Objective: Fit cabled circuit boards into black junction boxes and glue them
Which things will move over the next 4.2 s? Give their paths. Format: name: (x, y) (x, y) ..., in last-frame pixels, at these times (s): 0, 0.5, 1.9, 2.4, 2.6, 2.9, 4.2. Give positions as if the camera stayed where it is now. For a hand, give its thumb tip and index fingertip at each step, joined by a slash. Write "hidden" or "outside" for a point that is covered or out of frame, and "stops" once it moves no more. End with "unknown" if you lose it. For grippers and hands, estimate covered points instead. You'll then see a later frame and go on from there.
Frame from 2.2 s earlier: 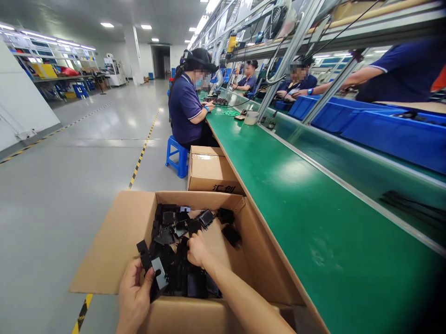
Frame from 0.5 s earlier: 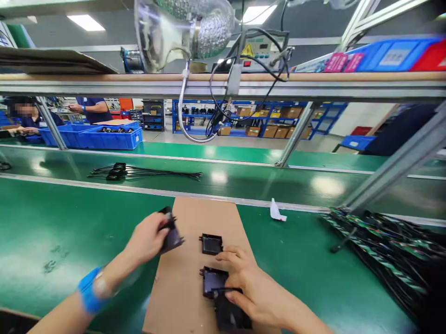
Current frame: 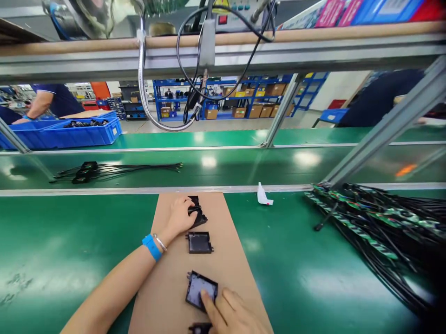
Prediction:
black junction box: (201, 290) (204, 261) (205, 267) (193, 265) hidden hidden hidden
black junction box: (201, 328) (208, 290) (203, 294) stops
left hand: (197, 210)/(194, 204) (196, 214)/(195, 213) (188, 205)/(190, 201) (194, 212)/(195, 216) (192, 214)/(192, 216) (193, 214)/(192, 212) (261, 203)/(255, 191)
right hand: (209, 309)/(204, 295) (202, 278)/(200, 252) unknown

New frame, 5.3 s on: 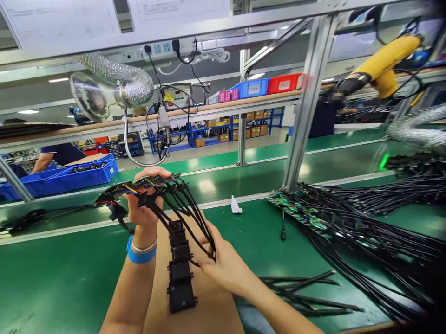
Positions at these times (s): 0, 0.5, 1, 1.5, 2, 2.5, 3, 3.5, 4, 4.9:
round green circuit board with cables: hidden hidden hidden hidden hidden (174, 236) (178, 221) (175, 223) (172, 220) (172, 220)
round green circuit board with cables: hidden hidden hidden hidden hidden (179, 261) (177, 259) (177, 259) (175, 255) (174, 228)
round green circuit board with cables: hidden hidden hidden hidden hidden (179, 279) (177, 270) (177, 270) (177, 270) (174, 277)
round green circuit board with cables: hidden hidden hidden hidden hidden (167, 269) (162, 234) stops
bunch of cabled circuit boards: (150, 190) (118, 200) (115, 225) (105, 230) (111, 228) (176, 265) hidden hidden hidden hidden
left hand: (124, 191)/(160, 174) (88, 205)/(123, 183) (113, 245)/(154, 215) (140, 240)/(158, 217) (150, 227)/(160, 213) (158, 263)/(166, 247) (163, 226)/(161, 230) (159, 231)/(158, 234) (165, 251)/(165, 251) (169, 278)/(169, 270)
right hand: (196, 266)/(199, 221) (155, 298)/(157, 255) (141, 167)/(166, 170) (127, 185)/(141, 185) (171, 172)/(185, 171) (191, 238)/(188, 230) (186, 219)/(187, 223) (185, 220)/(184, 223) (178, 251)/(177, 246) (179, 290)/(178, 282)

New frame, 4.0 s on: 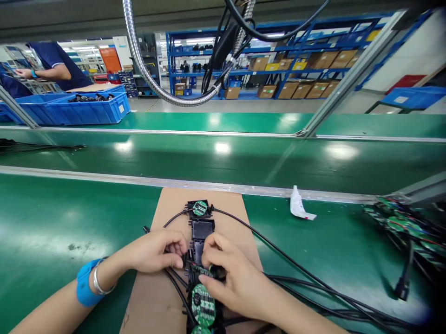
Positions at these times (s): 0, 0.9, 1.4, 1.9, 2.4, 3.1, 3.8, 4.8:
round green circuit board with cables: (200, 269) (202, 225) stops
round green circuit board with cables: (203, 302) (196, 308) (206, 250) (202, 248) stops
round green circuit board with cables: (202, 329) (202, 329) (202, 329) (202, 329) (202, 329) outside (209, 306) (212, 292)
left hand: (185, 259)/(184, 256) (190, 320)/(190, 296) (182, 246)/(183, 248) (174, 246)/(174, 249) (188, 302)/(194, 310) outside (176, 283)/(177, 283) outside
right hand: (208, 274)/(208, 266) outside/(205, 331) (231, 256)/(218, 244) (229, 249)/(223, 257) (228, 252)/(222, 255) outside (244, 284)/(242, 292) (253, 285)/(247, 293)

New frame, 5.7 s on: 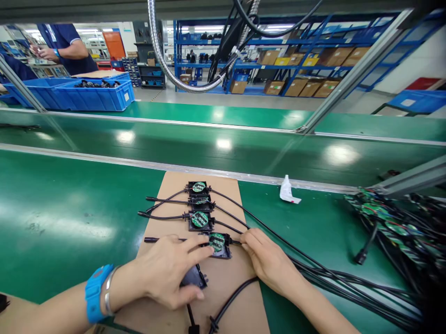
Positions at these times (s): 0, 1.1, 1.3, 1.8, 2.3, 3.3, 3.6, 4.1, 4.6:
round green circuit board with cables: (216, 243) (202, 248) stops
round green circuit board with cables: hidden (194, 330) (195, 322) (188, 286) (197, 281) (198, 275) stops
white glue tube: (287, 191) (287, 191) (287, 191) (287, 191) (287, 191) (205, 193) (205, 200) (206, 211) (201, 196)
left hand: (197, 298)/(211, 255) (171, 283)/(169, 271) (150, 272)/(148, 281) (137, 276)/(136, 279) (165, 268)/(173, 263) (215, 198)/(209, 201) (209, 201)/(207, 206) (211, 208)/(211, 217) (205, 198)/(208, 200)
right hand: (247, 244)/(243, 251) (226, 289)/(222, 285) (224, 291)/(217, 295) (217, 278)/(214, 281) (235, 271)/(230, 264) (210, 197)/(212, 208) (208, 202)/(207, 216) (211, 207)/(210, 225) (208, 206)/(212, 210)

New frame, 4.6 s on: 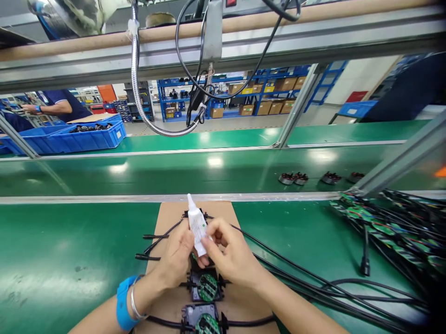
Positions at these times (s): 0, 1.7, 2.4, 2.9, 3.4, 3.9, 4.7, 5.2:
white glue tube: (197, 226) (205, 227) (198, 204) (200, 205) (207, 206) (203, 202) (205, 225) (216, 224)
left hand: (199, 231)/(204, 231) (205, 229)/(215, 247) (208, 251)/(207, 228) (208, 252)/(207, 230) (208, 253)/(206, 240) (209, 258)/(208, 241) (211, 268)/(210, 248) (207, 263)/(210, 247)
right hand: (204, 239)/(208, 242) (207, 232)/(201, 225) (187, 203)/(194, 206) (186, 205)/(194, 207) (190, 206)/(200, 207) (188, 204)/(197, 205) (190, 223)/(198, 223) (197, 222)/(205, 223)

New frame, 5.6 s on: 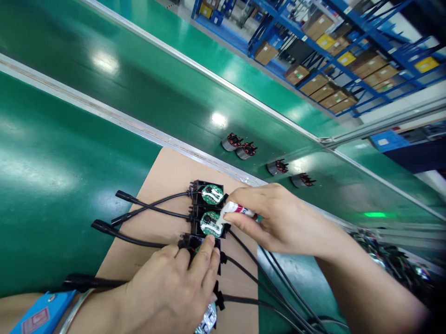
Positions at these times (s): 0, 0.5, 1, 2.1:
white glue tube: (236, 212) (245, 207) (222, 258) (234, 267)
right hand: (226, 217)/(238, 221) (234, 214)/(244, 217) (217, 266)/(214, 263) (233, 273)/(231, 276)

